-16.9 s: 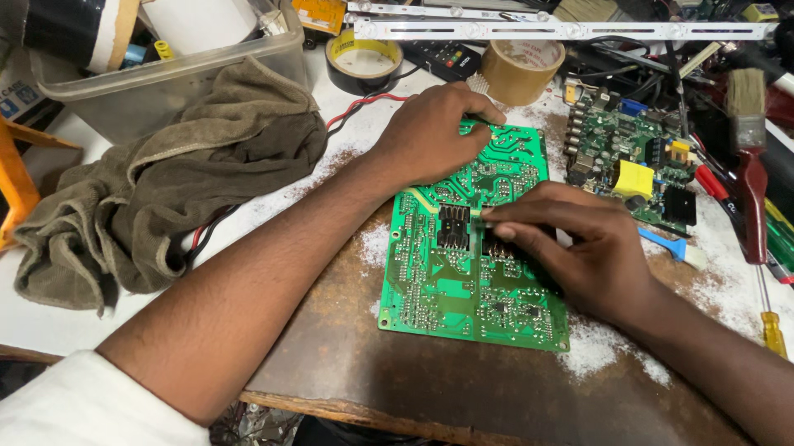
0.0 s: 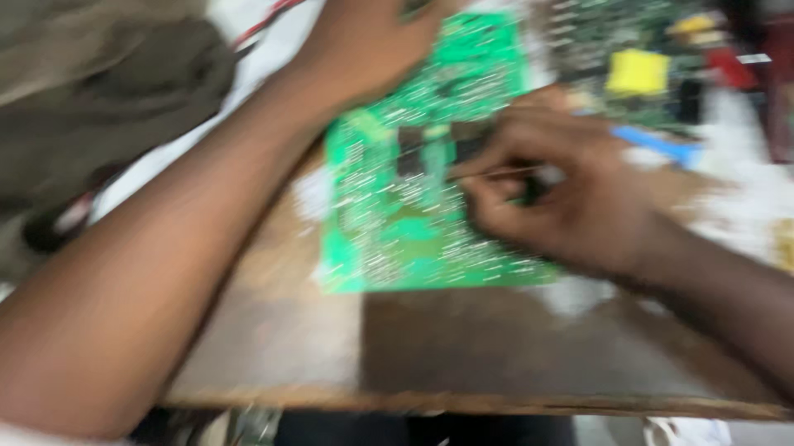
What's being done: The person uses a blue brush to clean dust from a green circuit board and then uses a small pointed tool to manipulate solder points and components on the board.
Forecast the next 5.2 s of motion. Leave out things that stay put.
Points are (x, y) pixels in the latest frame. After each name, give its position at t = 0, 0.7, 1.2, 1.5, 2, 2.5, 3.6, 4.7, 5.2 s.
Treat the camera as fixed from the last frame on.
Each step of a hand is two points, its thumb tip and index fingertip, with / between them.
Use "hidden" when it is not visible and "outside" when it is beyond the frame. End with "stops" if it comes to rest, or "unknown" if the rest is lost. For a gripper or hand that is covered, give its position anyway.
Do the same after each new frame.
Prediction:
small blue brush: (655, 145) (655, 145) (632, 137) (633, 108) (614, 120) (539, 148) (516, 162) (619, 74) (619, 74)
small copper-colored pointed tool: (502, 172) (564, 182) (601, 188) stops
right hand: (461, 181)/(464, 175) (669, 108)/(645, 97) (647, 155)/(645, 130) (647, 135)/(646, 106) (606, 119)/(618, 105) (525, 132)/(501, 165) (541, 153)/(508, 183) (596, 181)/(597, 139) (601, 211)/(607, 184)

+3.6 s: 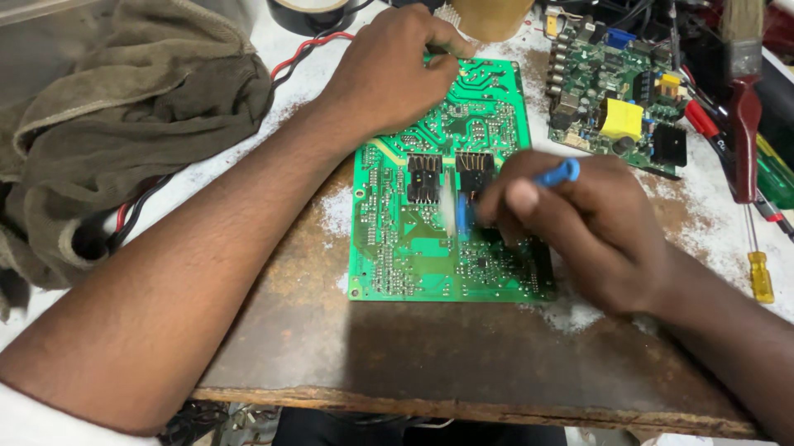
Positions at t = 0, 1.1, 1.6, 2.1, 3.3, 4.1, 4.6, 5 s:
small blue brush: (515, 195) (610, 118) stops
small copper-colored pointed tool: (593, 220) (593, 220) (593, 220) (608, 244) (484, 177) (490, 203) (490, 196) (493, 207)
right hand: (537, 188)/(507, 213) (588, 214)/(588, 175) (594, 242)/(600, 217) (609, 254)/(622, 243) (501, 188)/(481, 155) (469, 217)/(465, 201) (470, 216)/(469, 204) (470, 221)/(471, 210)

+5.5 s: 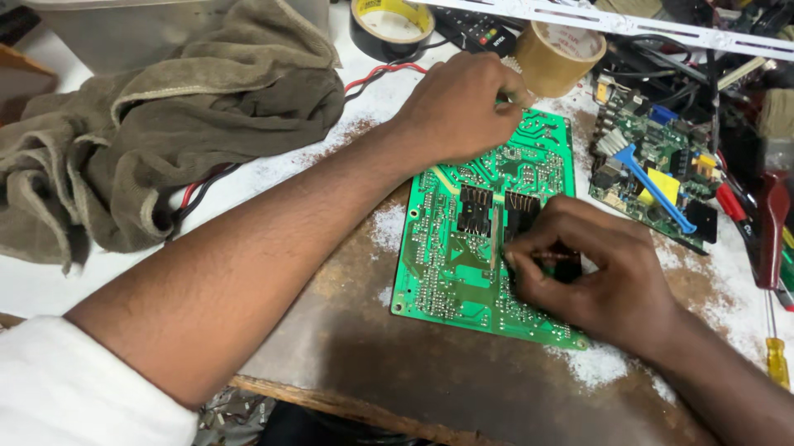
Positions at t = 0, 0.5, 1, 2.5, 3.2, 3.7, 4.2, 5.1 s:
small copper-colored pointed tool: (541, 255) (546, 242) (555, 259) (550, 266) (549, 262) (549, 286) (551, 274) (552, 280)
right hand: (516, 258)/(522, 247) (520, 257)/(522, 248) (524, 260)/(530, 253) (515, 277)/(523, 271) (514, 271)/(524, 268) (518, 287)/(528, 284) (520, 278)/(523, 272) (522, 279)/(525, 278)

